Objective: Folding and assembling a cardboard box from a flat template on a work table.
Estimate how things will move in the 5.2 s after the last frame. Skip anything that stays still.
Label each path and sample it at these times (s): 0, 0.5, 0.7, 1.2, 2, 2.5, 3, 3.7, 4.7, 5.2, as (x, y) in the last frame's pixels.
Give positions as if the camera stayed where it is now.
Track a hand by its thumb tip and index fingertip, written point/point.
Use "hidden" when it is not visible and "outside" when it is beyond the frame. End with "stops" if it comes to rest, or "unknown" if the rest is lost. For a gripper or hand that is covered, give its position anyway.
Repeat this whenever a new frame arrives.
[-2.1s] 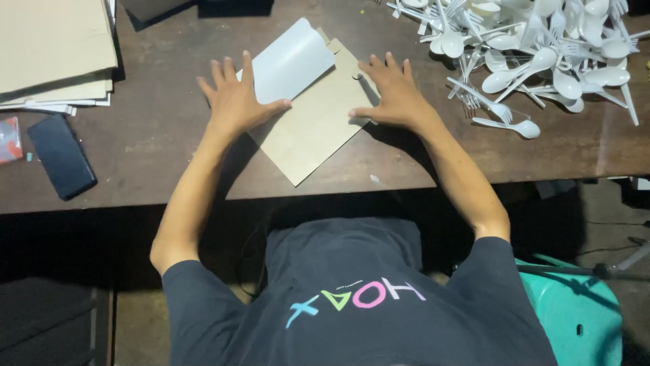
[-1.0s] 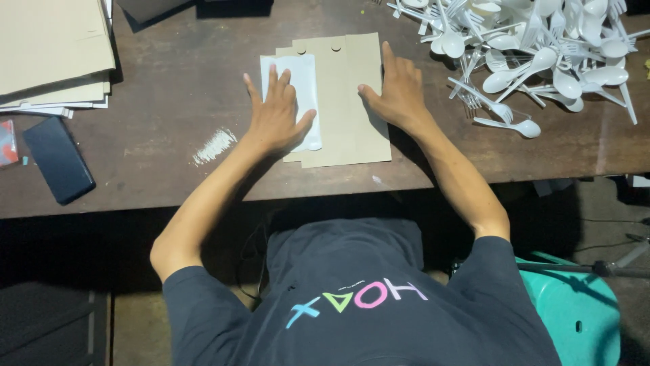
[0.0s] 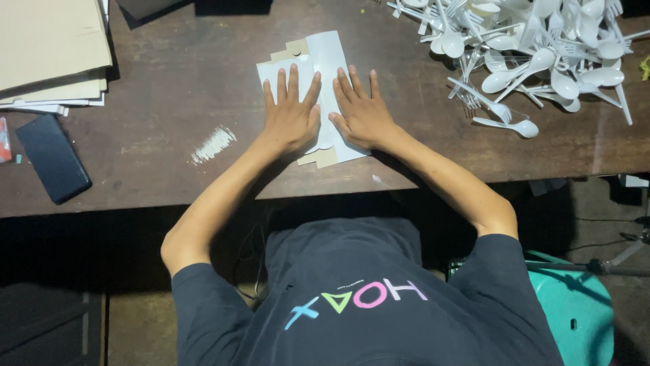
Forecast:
tan and white cardboard box template: (317, 100) (313, 99) (314, 99) (316, 102) (318, 101) (316, 107) (314, 107) (315, 108) (314, 101) (330, 95)
left hand: (317, 107)/(318, 73) (332, 98)/(320, 67) (334, 99)/(322, 69) (332, 100)/(319, 69) (334, 100)/(319, 68) (335, 108)/(329, 74) (333, 105)/(326, 72) (329, 99)/(312, 66) (314, 103)/(297, 61) (337, 122)/(321, 73)
right hand: (328, 114)/(334, 78) (339, 114)/(348, 82) (329, 98)/(344, 65) (324, 77)/(345, 41) (359, 162)/(354, 124) (340, 82)/(354, 49) (355, 148)/(344, 109) (325, 149)/(346, 83) (341, 129)/(344, 82) (395, 88)/(389, 67)

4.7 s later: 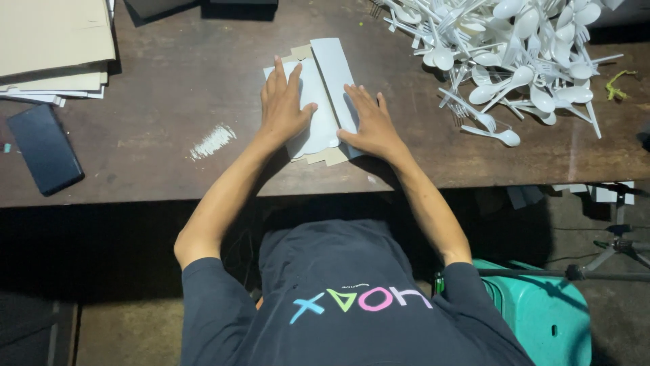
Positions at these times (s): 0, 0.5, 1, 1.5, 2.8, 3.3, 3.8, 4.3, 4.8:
tan and white cardboard box template: (314, 104) (330, 99) (331, 118) (322, 123) (311, 111) (314, 107) (304, 109) (293, 107) (292, 105)
left hand: (314, 106)/(299, 66) (336, 124)/(322, 78) (337, 120)/(312, 123) (323, 130)/(307, 128) (225, 118)/(222, 98) (309, 113)/(301, 88) (322, 126)/(311, 99) (352, 128)/(350, 109) (348, 131)/(354, 115)
right hand: (339, 132)/(344, 87) (391, 94)/(386, 75) (395, 97)/(397, 81) (359, 109)/(369, 97) (392, 98)/(399, 95) (333, 122)/(335, 91) (368, 113)/(371, 89) (365, 164)/(362, 128) (363, 118)/(367, 110)

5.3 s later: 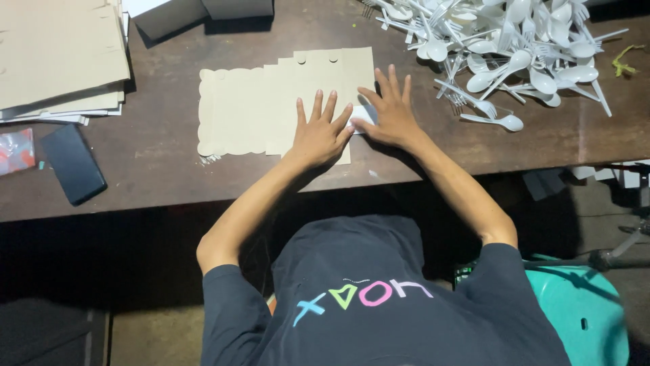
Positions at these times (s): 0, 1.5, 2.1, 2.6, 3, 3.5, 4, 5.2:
left hand: (354, 128)/(352, 105) (355, 125)/(350, 91) (329, 159)/(326, 128) (321, 159)/(315, 142) (332, 154)/(325, 134) (317, 110)/(314, 94) (314, 121)/(320, 100) (317, 121)/(318, 101)
right hand: (352, 121)/(357, 91) (375, 131)/(385, 88) (380, 119)/(369, 112) (371, 131)/(371, 109) (371, 120)/(371, 107) (348, 121)/(366, 109) (315, 130)/(308, 104) (358, 118)/(355, 102)

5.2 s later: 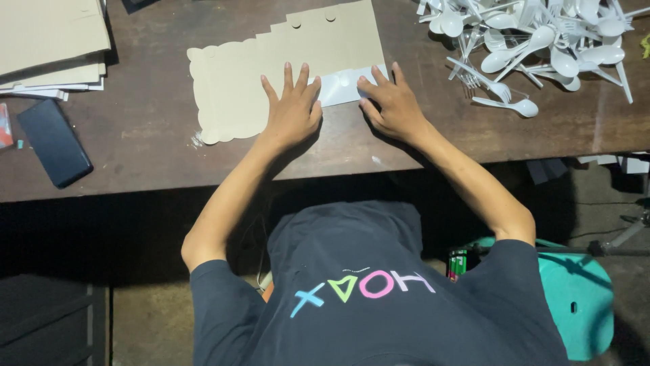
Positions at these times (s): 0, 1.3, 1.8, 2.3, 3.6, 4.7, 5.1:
tan and white cardboard box template: (289, 75) (288, 78) (294, 71) (296, 71) (295, 69) (301, 62) (301, 59)
left hand: (317, 103)/(319, 80) (304, 107)/(300, 70) (302, 137)/(295, 117) (290, 101)/(293, 100) (286, 112)/(296, 93) (254, 133)/(252, 124) (245, 114)/(246, 112)
right hand: (362, 101)/(360, 83) (352, 94)/(350, 90) (359, 88)/(359, 86) (359, 86)/(361, 86) (311, 104)/(323, 83) (336, 87)/(331, 79) (333, 75)/(336, 62)

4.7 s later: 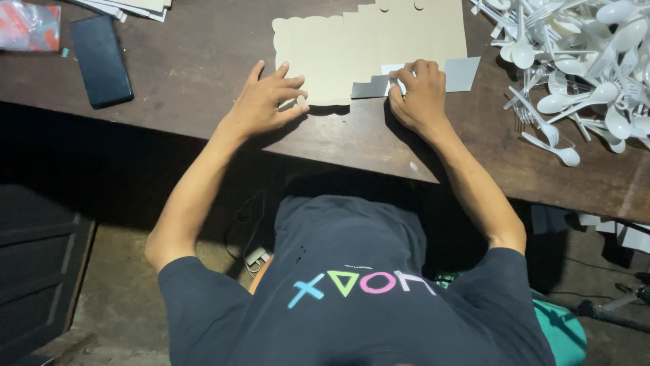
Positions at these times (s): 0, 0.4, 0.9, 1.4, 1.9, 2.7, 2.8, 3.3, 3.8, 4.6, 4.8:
left hand: (307, 109)/(305, 99) (302, 87)/(303, 86) (306, 85)/(307, 85) (304, 88)/(305, 82) (303, 86)/(309, 84) (343, 100)/(324, 68) (334, 100)/(313, 65) (338, 109)/(331, 75) (314, 98)/(310, 72) (313, 80)/(319, 64) (356, 104)/(366, 83)
right hand: (397, 85)/(393, 77) (401, 72)/(408, 61) (346, 109)/(351, 84) (337, 112)/(338, 85) (338, 113)/(337, 86) (335, 108)/(338, 72) (335, 109)/(338, 72) (334, 110)/(329, 78) (336, 113)/(339, 78) (361, 105)/(378, 113) (368, 103)/(381, 112)

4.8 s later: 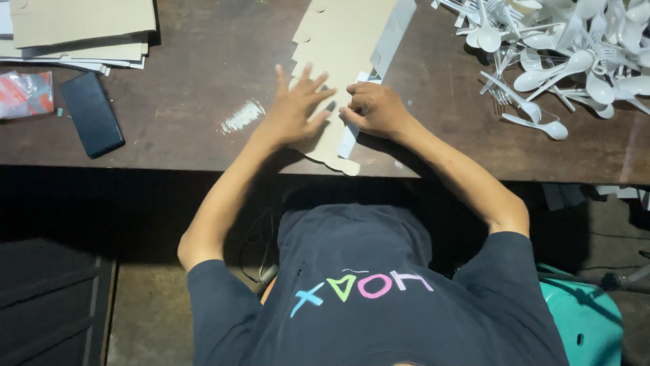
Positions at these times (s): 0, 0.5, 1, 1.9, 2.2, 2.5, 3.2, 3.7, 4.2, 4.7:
tan and white cardboard box template: (343, 63) (351, 72) (320, 99) (299, 104) (296, 107) (295, 107) (295, 109) (295, 110) (296, 111) (302, 107)
left hand: (330, 113)/(337, 91) (371, 134)/(368, 110) (358, 115)/(354, 108) (371, 95)/(364, 69) (372, 95)/(351, 68) (385, 104)/(382, 75) (386, 108)/(384, 91) (386, 107)/(384, 94) (388, 111)/(387, 93) (294, 78)/(303, 67)
right hand: (342, 110)/(356, 116) (404, 66)/(404, 70) (363, 86)/(361, 67) (393, 101)/(403, 81) (388, 91)/(396, 85) (397, 99)/(389, 97) (405, 97)/(397, 89) (385, 75)/(401, 71) (401, 85)/(414, 72) (403, 71)/(417, 54)

